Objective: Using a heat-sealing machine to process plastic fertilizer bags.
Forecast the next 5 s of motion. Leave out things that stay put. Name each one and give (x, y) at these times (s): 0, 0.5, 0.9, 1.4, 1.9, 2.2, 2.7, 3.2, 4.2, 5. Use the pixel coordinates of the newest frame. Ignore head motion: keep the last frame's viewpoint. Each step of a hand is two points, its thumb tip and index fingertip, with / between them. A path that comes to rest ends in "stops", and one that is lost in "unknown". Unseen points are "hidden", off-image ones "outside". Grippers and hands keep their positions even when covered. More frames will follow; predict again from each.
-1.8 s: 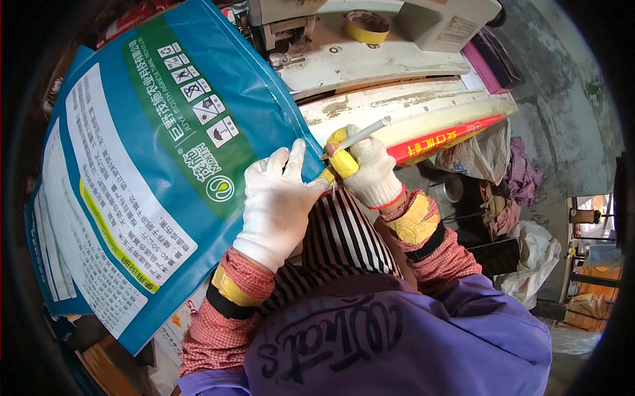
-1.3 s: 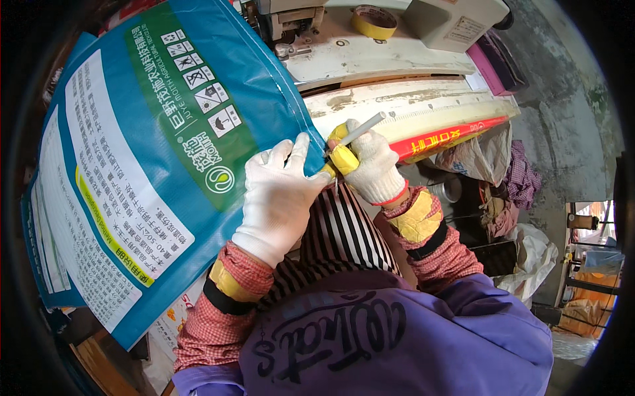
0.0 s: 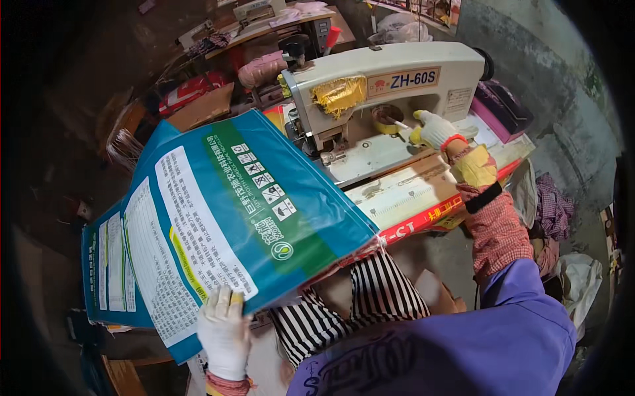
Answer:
teal fertilizer bag: (238, 223) (137, 224) (142, 250) (161, 252) (136, 248) (153, 278) (168, 308) (180, 340) (231, 372) (248, 361)
left hand: (251, 314)/(242, 291) (72, 313)/(60, 302) (99, 332)/(103, 330) (172, 196)/(172, 186) (234, 174)/(226, 179) (125, 330)/(115, 321) (217, 379)/(213, 373) (265, 382)/(265, 377) (314, 379)/(314, 381) (315, 387)/(315, 386)
right hand: (411, 133)/(417, 117) (348, 185)/(350, 153) (264, 279)/(255, 270) (238, 265)/(232, 244) (218, 238)/(215, 228) (258, 279)/(251, 276) (236, 223)/(228, 210) (279, 261)/(266, 253) (269, 313)/(264, 306) (284, 324)/(278, 315)

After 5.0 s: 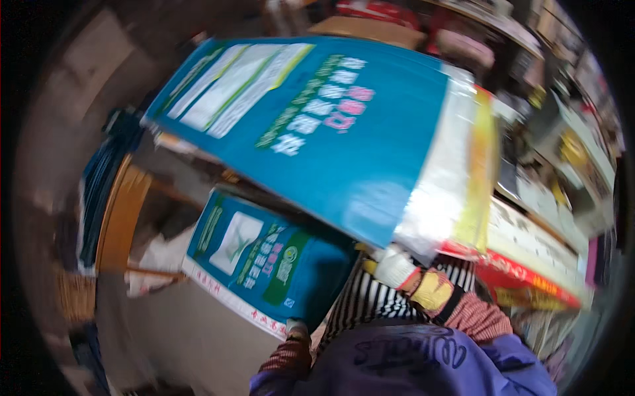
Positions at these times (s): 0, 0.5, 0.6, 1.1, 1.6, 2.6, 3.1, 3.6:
teal fertilizer bag: (270, 259) (402, 324) stops
teal fertilizer bag: (317, 119) (317, 119) (317, 119) (310, 115) (306, 106) (302, 130) (277, 167) (278, 149)
left hand: (299, 325)/(299, 323) (371, 232)/(367, 217) (416, 211)/(417, 195) (405, 236)/(411, 235) (421, 159)/(412, 164) (361, 305)/(368, 303) (475, 152)/(483, 148) (458, 53)/(458, 49)
right hand: (367, 262)/(366, 250) (390, 285)/(387, 282) (395, 284)/(394, 280) (461, 185)/(442, 197) (440, 172)/(440, 180) (477, 86)/(445, 93) (390, 162)/(385, 150) (397, 152)/(392, 149)

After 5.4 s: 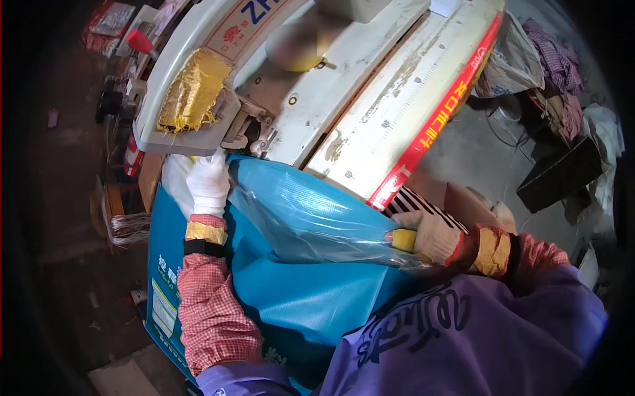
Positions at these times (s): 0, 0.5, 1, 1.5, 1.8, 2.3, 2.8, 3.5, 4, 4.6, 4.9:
teal fertilizer bag: (298, 272) (289, 274) (265, 252) (268, 267) (228, 231) (244, 276) (247, 269) (206, 246) (194, 242) (203, 251) (191, 239)
left hand: (216, 164)/(216, 150) (227, 175)/(228, 174) (180, 127)/(171, 118) (234, 197)/(219, 206) (395, 290)/(401, 265) (347, 394)/(338, 394) (365, 359)/(356, 359) (301, 361)/(281, 362) (302, 345)/(293, 341) (344, 355)/(330, 359) (347, 300)/(332, 302)
right hand: (386, 241)/(381, 234) (391, 256)/(378, 232) (286, 193)/(311, 201) (263, 188)/(268, 191) (270, 174)/(269, 175) (274, 202)/(274, 193) (287, 200)/(293, 183) (264, 210)/(265, 191) (254, 218)/(254, 203) (254, 216)/(254, 201) (256, 214)/(257, 198)

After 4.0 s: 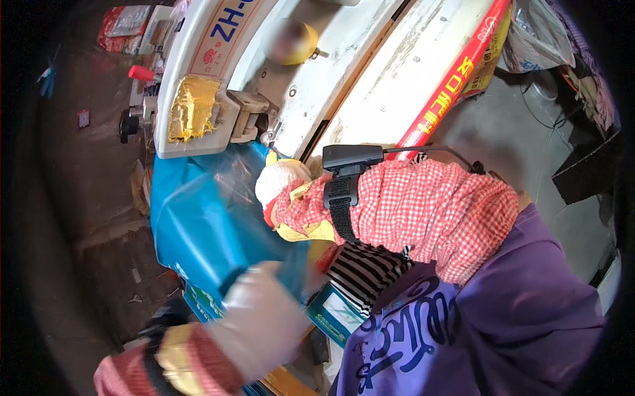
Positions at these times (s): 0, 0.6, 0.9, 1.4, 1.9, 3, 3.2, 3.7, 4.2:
teal fertilizer bag: (213, 223) (220, 230) (210, 221) (206, 217) (171, 197) (176, 251) (115, 275) (234, 245) (249, 292)
left hand: (287, 313)/(280, 309) (324, 329)/(311, 329) (330, 279)/(319, 279) (314, 321)/(290, 313) (270, 171)/(267, 168) (170, 291)/(169, 282) (114, 341)/(100, 337) (267, 329)/(255, 322) (226, 306)/(220, 299)
right hand: (272, 198)/(273, 184) (271, 197)/(273, 183) (274, 195)/(275, 180) (289, 203)/(289, 189) (283, 172)/(281, 169) (161, 235)/(160, 215) (158, 163)/(167, 114) (312, 239)/(302, 247) (260, 248)/(253, 236)

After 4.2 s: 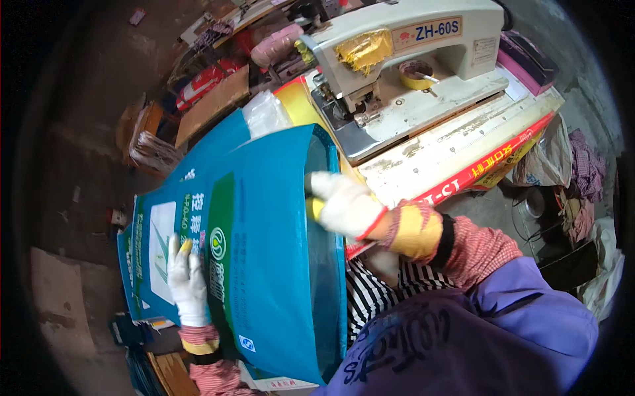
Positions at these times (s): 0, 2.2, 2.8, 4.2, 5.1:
teal fertilizer bag: (243, 252) (241, 326) (242, 311) (287, 356) (301, 344)
left hand: (192, 260)/(187, 248) outside outside/(301, 385) (366, 376)/(370, 378) (363, 360)/(359, 363)
right hand: (305, 203)/(300, 188) (278, 262)/(278, 256) (302, 290)/(295, 286) (320, 281)/(326, 270) (341, 302)/(329, 298)

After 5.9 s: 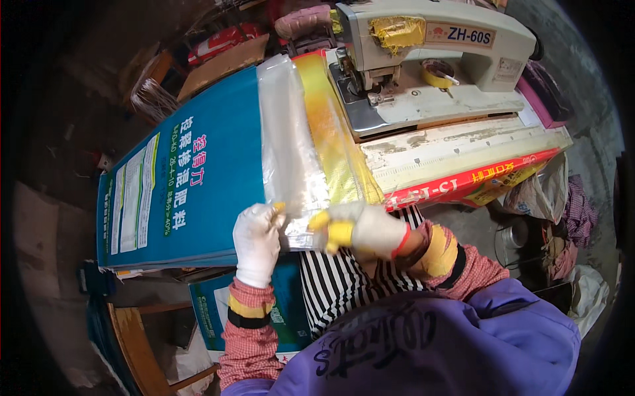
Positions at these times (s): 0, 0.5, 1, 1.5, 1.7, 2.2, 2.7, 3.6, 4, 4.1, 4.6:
teal fertilizer bag: (198, 168) (191, 180) (186, 180) (190, 178) (193, 192) (204, 204) (215, 234) (214, 190) (264, 177) (247, 185) (262, 183)
left hand: (280, 218)/(275, 216) (279, 252)/(286, 245) (265, 187)/(260, 182) (162, 204)/(162, 209) (142, 248)/(139, 252) (286, 356)/(299, 345) (269, 98)/(279, 68) outside outside outside outside
right hand: (326, 234)/(312, 231) (286, 172)/(287, 187) (251, 175)/(271, 171) (264, 285)/(260, 282) (232, 202)/(230, 196) (263, 92)/(258, 99) (219, 178)/(218, 174) (266, 296)/(247, 278) (389, 243)/(382, 234) (411, 224)/(407, 216) (370, 177)/(371, 146)

